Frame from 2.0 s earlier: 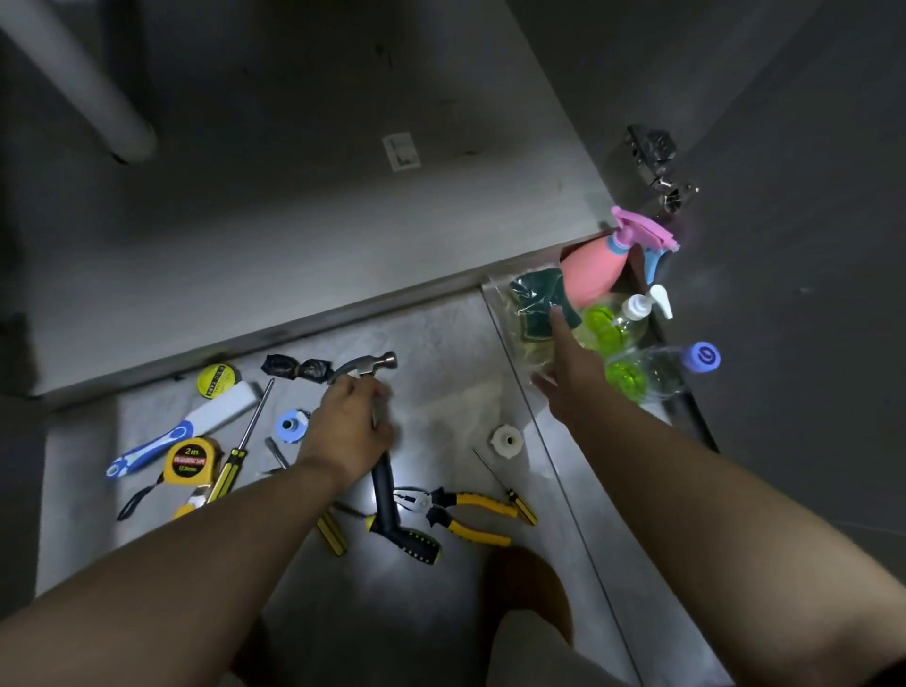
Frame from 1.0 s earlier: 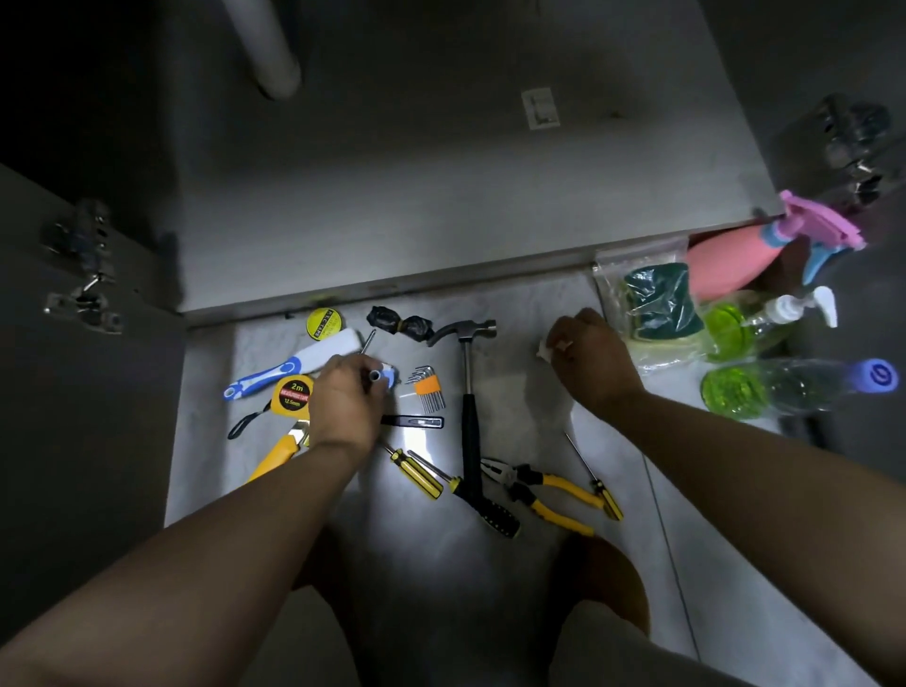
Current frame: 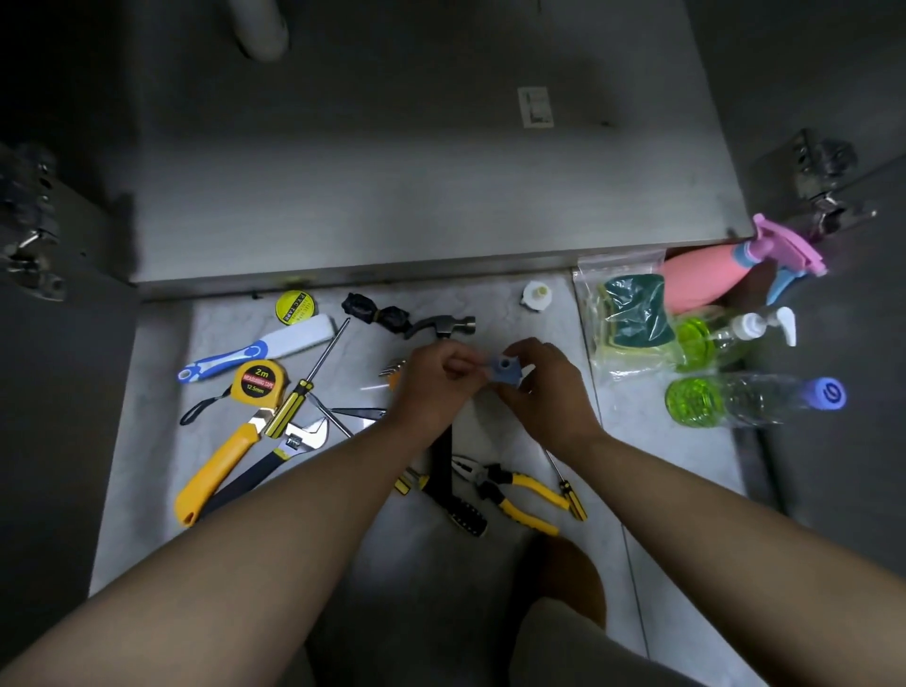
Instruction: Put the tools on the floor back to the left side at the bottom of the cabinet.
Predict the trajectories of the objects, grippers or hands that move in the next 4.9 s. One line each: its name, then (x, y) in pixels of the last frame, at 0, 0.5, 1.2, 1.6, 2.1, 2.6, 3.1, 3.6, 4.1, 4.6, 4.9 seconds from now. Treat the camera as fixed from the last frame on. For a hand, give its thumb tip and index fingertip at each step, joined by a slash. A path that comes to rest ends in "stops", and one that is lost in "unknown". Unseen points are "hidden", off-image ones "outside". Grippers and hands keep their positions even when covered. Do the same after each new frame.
claw hammer with black handle: (442, 436) (442, 436) (453, 392) (473, 401) (253, 388) (197, 402) (213, 372) (215, 391) stops
blue plastic nozzle cap: (505, 370) (535, 340) stops
blue and white scrub brush: (259, 350) (259, 350) (259, 350) (259, 350) (259, 350) (278, 351) (326, 383) (469, 377) (646, 479) (676, 450) (682, 492)
adjustable wrench: (269, 462) (269, 462) (231, 505) (297, 486) (297, 486) (297, 486) (297, 486) (297, 486) (297, 486) (297, 486) (341, 477)
yellow utility knife: (221, 466) (221, 466) (233, 477) (313, 454) (349, 439) stops
yellow tape measure: (258, 382) (258, 382) (313, 366) (383, 356) (404, 364) stops
long yellow-striped screwdriver: (304, 387) (304, 387) (345, 377) (418, 369) (432, 352) stops
left hand: (484, 372)/(482, 363) (402, 388)/(416, 382) (335, 410)/(282, 365) (400, 396)/(364, 379) (291, 380)/(307, 395) (218, 398)/(217, 410) (220, 390)/(215, 364) (438, 385)/(442, 406) (568, 500)/(587, 460) (464, 439)/(477, 435) (341, 473)/(317, 437)
right hand: (496, 380)/(507, 359) (535, 341)/(552, 327) (452, 441)/(448, 421) (465, 437)/(470, 390) (311, 414)/(324, 409) (340, 370)/(316, 340) (373, 394)/(374, 382) (490, 348)/(495, 361) (608, 486)/(605, 497) (660, 466)/(682, 461) (531, 463)/(525, 451)

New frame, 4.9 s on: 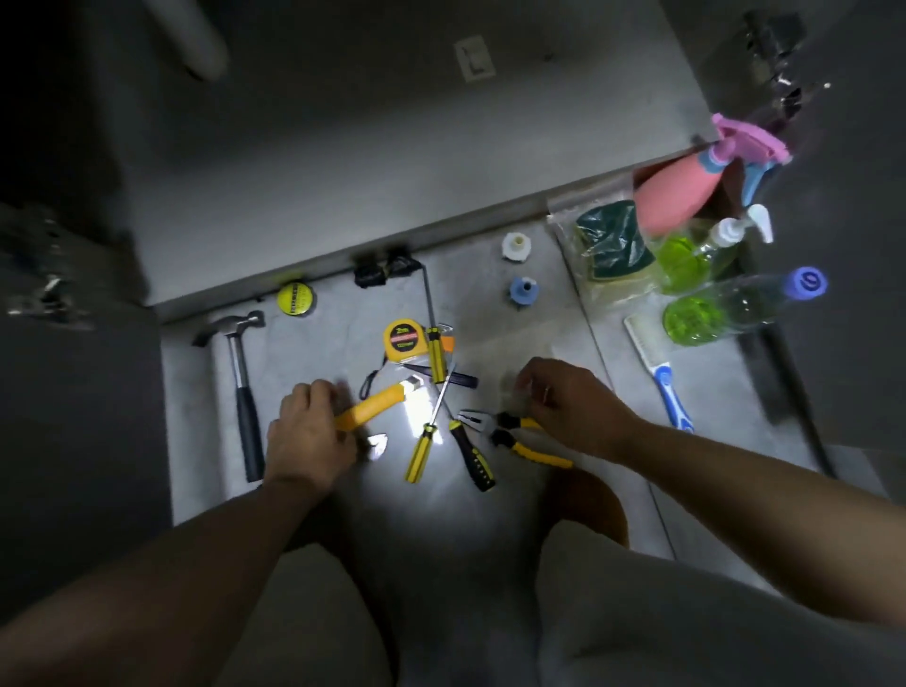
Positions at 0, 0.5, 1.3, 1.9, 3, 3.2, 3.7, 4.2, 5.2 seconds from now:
claw hammer with black handle: (243, 391) (243, 391) (243, 391) (242, 381) (224, 368) stops
adjustable wrench: (368, 446) (356, 451) (314, 387) (301, 393) (282, 376) (265, 340) (283, 388) stops
yellow-labelled roll of tape: (296, 297) (296, 297) (296, 297) (296, 297) (296, 297) (296, 297) (304, 291) (403, 311) (595, 391)
small black plastic bundle: (385, 268) (385, 268) (385, 268) (385, 268) (385, 268) (385, 268) (393, 283) (519, 311) (712, 376)
left hand: (361, 440)/(334, 412) (320, 455)/(324, 436) (298, 395)/(308, 388) (246, 410)/(238, 394) (239, 398)/(216, 388) (278, 374)/(265, 360) (318, 323)/(321, 289) (426, 318)/(407, 299) (585, 400)/(586, 383)
right hand: (529, 403)/(521, 393) (404, 399)/(402, 388) (309, 405)/(316, 413) (298, 415)/(308, 395) (280, 409)/(292, 378) (324, 365)/(311, 346) (417, 284)/(405, 266) (529, 330)/(537, 325) (722, 401)/(722, 384)

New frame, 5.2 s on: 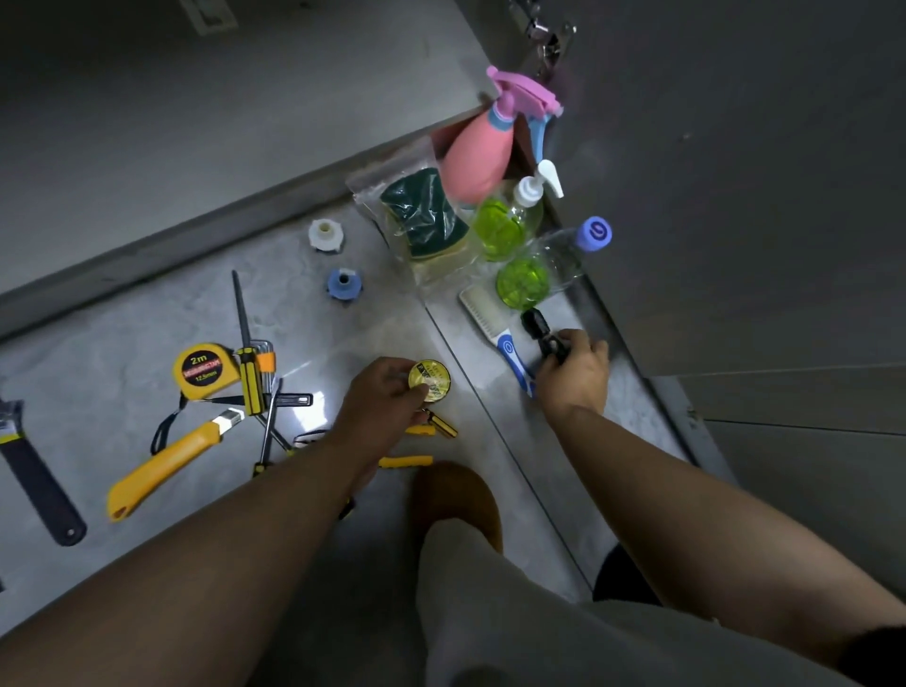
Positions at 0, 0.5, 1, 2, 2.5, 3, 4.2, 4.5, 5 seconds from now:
yellow-labelled roll of tape: (429, 380) (441, 363) (449, 332) (442, 324) stops
small black plastic bundle: (545, 334) (525, 338) stops
yellow utility knife: (173, 460) (173, 460) (173, 460) (152, 457) (136, 451) outside stops
yellow and black pliers: (402, 450) (402, 450) (402, 450) (402, 450) (402, 450) (402, 450) (402, 450) (364, 434) (319, 411)
long yellow-striped screwdriver: (249, 357) (249, 357) (249, 357) (226, 318) (272, 326) (198, 388) (174, 414) (189, 409) (194, 411)
yellow-striped flathead screwdriver: (266, 446) (266, 446) (266, 446) (266, 446) (266, 446) (266, 446) (312, 373) (322, 343) (322, 343)
left hand: (427, 390)/(423, 371) (436, 376)/(435, 356) (395, 370)/(400, 356) (214, 466)/(138, 377) (275, 446)/(190, 356) (231, 383)/(245, 380) (208, 425)/(182, 419) (246, 432)/(201, 410) (215, 425)/(206, 410)
right hand: (557, 356)/(556, 339) (439, 381)/(444, 348) (454, 352)/(454, 322) (217, 401)/(200, 359) (271, 359)/(285, 328) (216, 445)/(206, 428) (360, 416)/(325, 390) (354, 468)/(328, 411) (288, 456)/(302, 415)

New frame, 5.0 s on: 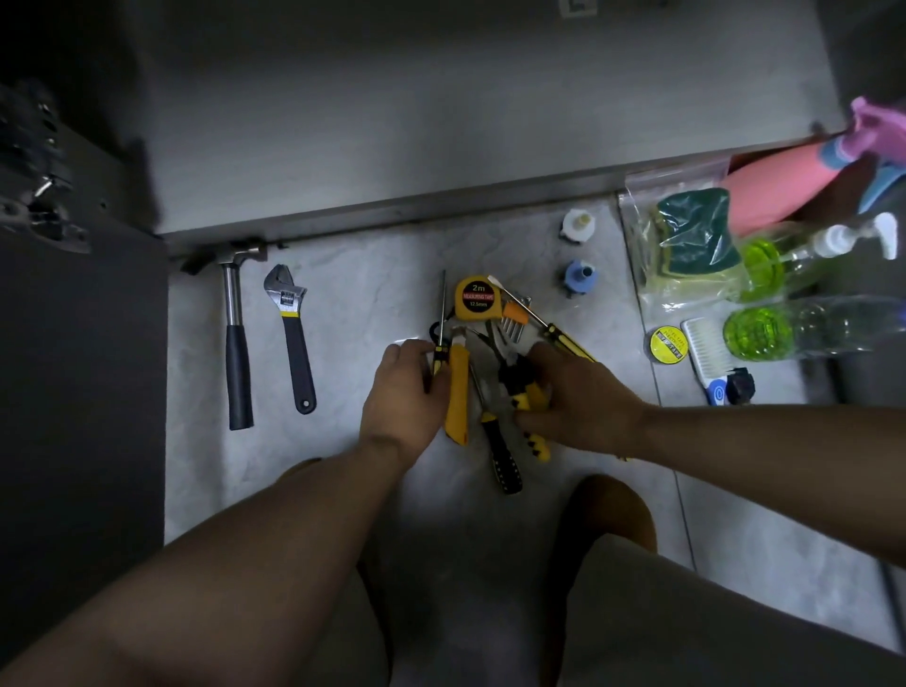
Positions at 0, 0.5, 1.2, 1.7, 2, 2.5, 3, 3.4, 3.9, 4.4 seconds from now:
adjustable wrench: (294, 339) (294, 339) (289, 312) (278, 311) (272, 317) (274, 334) stops
yellow utility knife: (457, 388) (457, 388) (395, 354) (347, 299) (354, 303) (361, 303) (342, 317) (341, 313) (350, 303) (350, 303)
yellow and black pliers: (520, 385) (371, 322) (343, 336) (343, 336) (343, 336) (343, 331) (327, 324) (313, 311) stops
screwdriver with thick black grip: (497, 445) (497, 445) (497, 445) (497, 445) (497, 445) (497, 445) (497, 445) (497, 445) (497, 445) (539, 412)
long yellow-striped screwdriver: (440, 347) (428, 356) (422, 300) (422, 300) (422, 300) (422, 300) (422, 300) (422, 300) (427, 319) (449, 296)
left hand: (444, 364)/(436, 349) (368, 321)/(379, 336) (309, 345)/(298, 338) (281, 365)/(269, 330) (273, 377)/(264, 336) (379, 378)/(332, 318) (352, 365)/(307, 308) (338, 353)/(294, 299) (425, 355)/(425, 312) (471, 353)/(453, 293)
right hand: (514, 417)/(528, 386) (421, 369)/(432, 347) (433, 412)/(420, 369) (385, 359)/(369, 321) (391, 358)/(376, 329) (391, 369)/(378, 327) (362, 361)/(350, 324) (357, 358)/(343, 317) (495, 410)/(511, 408) (528, 429)/(540, 426)

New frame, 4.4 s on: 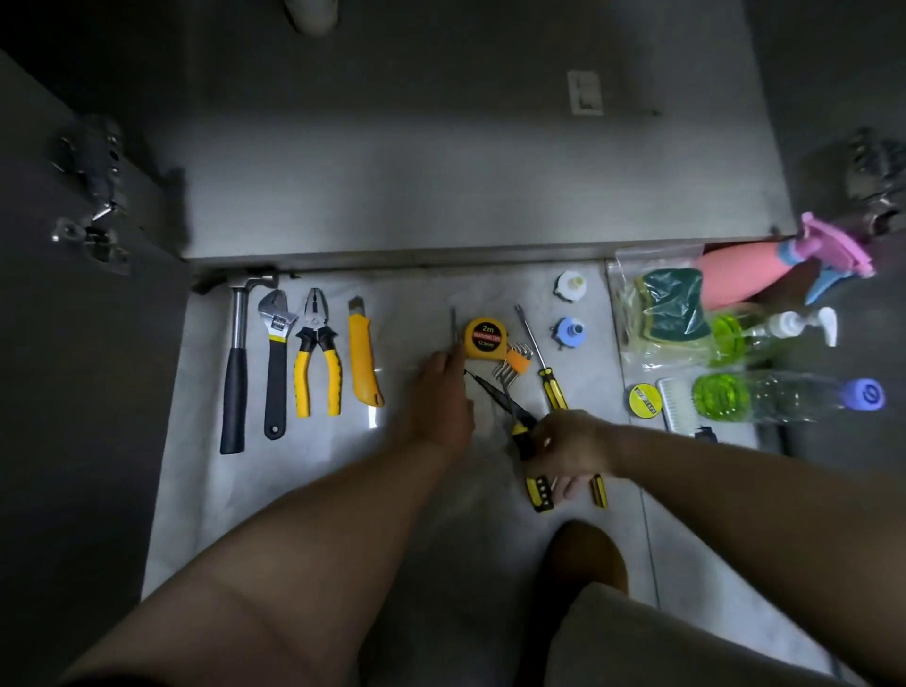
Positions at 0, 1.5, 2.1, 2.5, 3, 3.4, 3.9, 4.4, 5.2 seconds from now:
yellow tape measure: (486, 337) (486, 337) (486, 337) (486, 337) (486, 337) (526, 349) (586, 386) (614, 382) (614, 382)
hex key set in orange holder: (515, 363) (515, 363) (515, 363) (515, 363) (515, 363) (515, 363) (586, 417) (602, 420) (634, 425)
screwdriver with thick black grip: (529, 456) (406, 345) (397, 340) (392, 336) (401, 338) stops
long yellow-striped screwdriver: (454, 340) (450, 380) (430, 355) (422, 340) stops
yellow-striped flathead screwdriver: (546, 374) (546, 374) (546, 374) (546, 374) (546, 374) (582, 369) (632, 384) (626, 436) (486, 344)
small yellow-striped screwdriver: (597, 489) (597, 489) (597, 489) (597, 489) (597, 489) (597, 489) (597, 489) (597, 489) (552, 402)
left hand: (467, 395)/(454, 337) (414, 380)/(397, 356) (406, 392)/(407, 349) (397, 386)/(400, 340) (409, 387)/(408, 345) (511, 407)/(495, 330) (590, 424)/(582, 368) (581, 436)/(582, 425) (478, 378)/(483, 348)
right hand: (519, 472)/(528, 469) (458, 418)/(458, 403) (445, 377)/(450, 374) (433, 364)/(441, 356) (470, 384)/(473, 378) (576, 380)/(585, 384) (607, 408)/(618, 403) (596, 456)/(601, 446) (539, 438)/(541, 413)

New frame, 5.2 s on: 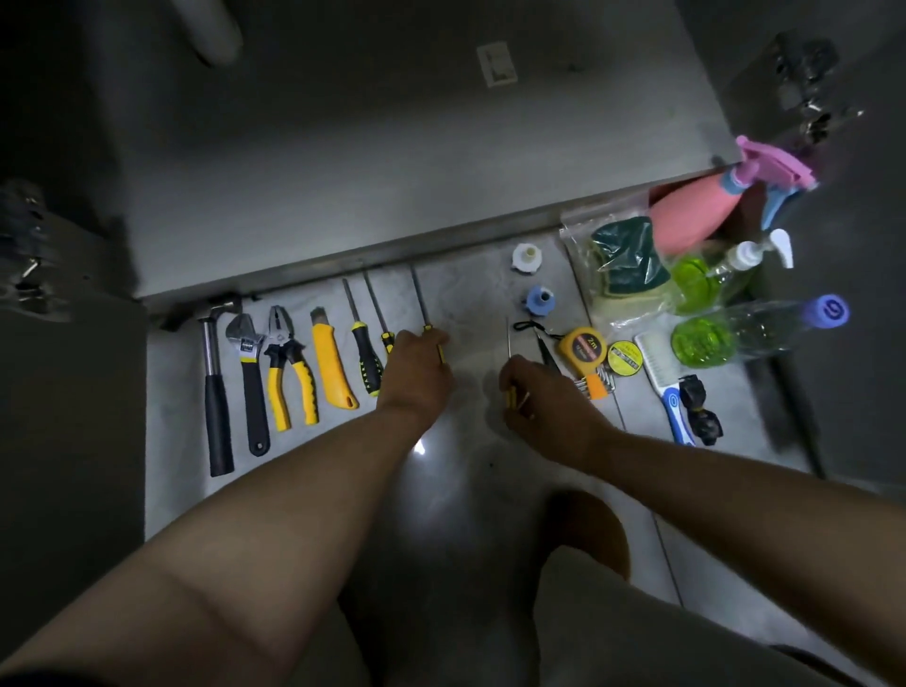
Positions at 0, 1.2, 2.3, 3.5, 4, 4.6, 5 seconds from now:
yellow tape measure: (583, 347) (583, 347) (583, 347) (583, 347) (583, 347) (581, 348) (564, 347)
black tweezers: (548, 357) (548, 357) (548, 357) (541, 345) (488, 360) (472, 317) (463, 303)
long yellow-striped screwdriver: (385, 333) (380, 299) (383, 336) stops
yellow-striped flathead screwdriver: (429, 329) (415, 335) (405, 292) (416, 325) stops
small yellow-striped screwdriver: (511, 375) (428, 330) (439, 311) stops
left hand: (442, 364)/(445, 335) (427, 382)/(412, 318) (364, 387)/(360, 324) (364, 377)/(357, 325) (372, 374)/(364, 328) (491, 373)/(498, 326) (503, 354)/(512, 318)
right hand: (507, 413)/(505, 388) (444, 366)/(440, 329) (395, 371)/(377, 327) (545, 384)/(542, 345) (490, 365)/(480, 342) (581, 392)/(586, 354) (564, 365)/(569, 336)

